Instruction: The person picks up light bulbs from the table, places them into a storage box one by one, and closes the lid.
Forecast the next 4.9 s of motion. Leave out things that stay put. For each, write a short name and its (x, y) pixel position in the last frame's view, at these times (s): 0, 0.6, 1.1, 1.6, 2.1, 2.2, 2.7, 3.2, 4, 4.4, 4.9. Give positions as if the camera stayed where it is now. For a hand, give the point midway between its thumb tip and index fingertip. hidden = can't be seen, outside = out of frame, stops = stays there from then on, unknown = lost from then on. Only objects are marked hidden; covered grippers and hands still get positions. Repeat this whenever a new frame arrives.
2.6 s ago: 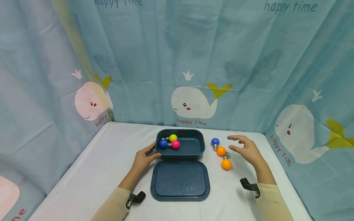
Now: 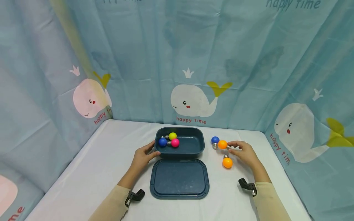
orange light bulb: (223, 145) (215, 138) (201, 132) (184, 132) (174, 137) (173, 139) (168, 144) (164, 148) (167, 150) stops
right hand: (226, 148) (219, 140) (204, 133) (185, 132) (175, 135) (173, 136) (168, 142) (163, 146) (163, 148) (164, 143) (168, 140)

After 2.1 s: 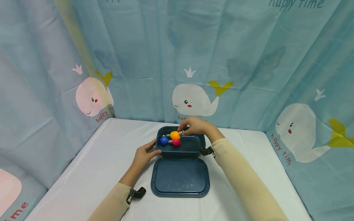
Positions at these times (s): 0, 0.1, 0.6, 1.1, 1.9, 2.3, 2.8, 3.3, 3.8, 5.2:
orange light bulb: (175, 136) (174, 138) (170, 143) (165, 147) (168, 149) stops
right hand: (176, 134) (175, 135) (169, 141) (164, 145) (165, 146) (165, 142) (170, 139) (180, 143) (194, 149) (223, 155)

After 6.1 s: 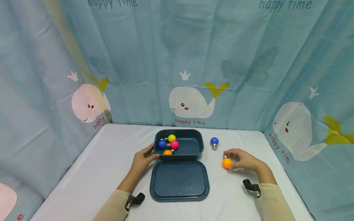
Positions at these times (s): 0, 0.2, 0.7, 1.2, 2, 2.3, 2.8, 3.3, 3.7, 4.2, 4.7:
orange light bulb: (227, 163) (227, 163) (227, 163) (224, 158) (211, 143) (204, 139) (193, 135) (186, 138) (183, 142) stops
right hand: (224, 162) (223, 163) (223, 163) (220, 157) (207, 144) (199, 139) (187, 135) (181, 139) (178, 143) (177, 145) (176, 141)

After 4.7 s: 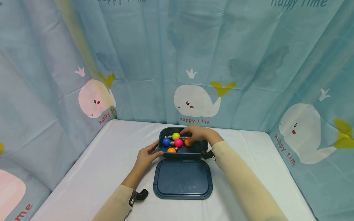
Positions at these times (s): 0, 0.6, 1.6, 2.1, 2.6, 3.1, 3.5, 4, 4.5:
right hand: (180, 140) (187, 134) (202, 136) (214, 135) (218, 139) (216, 141) (216, 142) (216, 141) (215, 137)

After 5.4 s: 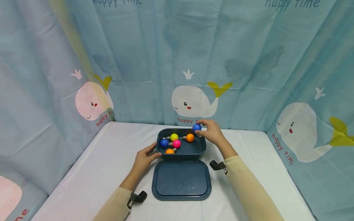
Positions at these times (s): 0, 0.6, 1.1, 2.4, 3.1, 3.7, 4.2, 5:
blue light bulb: (197, 128) (186, 134) (184, 140) (184, 143) stops
left hand: (155, 149) (155, 149) (155, 149) (155, 149) (155, 149) (154, 150) (152, 158) (151, 170)
right hand: (192, 128) (181, 135) (179, 141) (179, 141) (185, 141) (193, 151) (201, 157) (205, 171)

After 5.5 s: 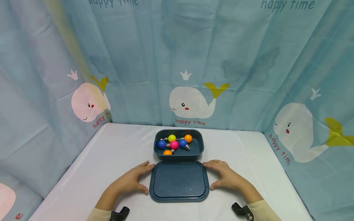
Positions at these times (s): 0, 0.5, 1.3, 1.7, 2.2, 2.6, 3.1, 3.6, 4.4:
dark blue box lid: (179, 182) (179, 181) (181, 178) (181, 174) (181, 166) (180, 156) stops
left hand: (148, 180) (149, 179) (148, 174) (148, 171) (147, 168) (146, 165) (147, 163) stops
right hand: (204, 178) (203, 177) (206, 175) (206, 172) (207, 167) (208, 165) (207, 160) (206, 162) (206, 163)

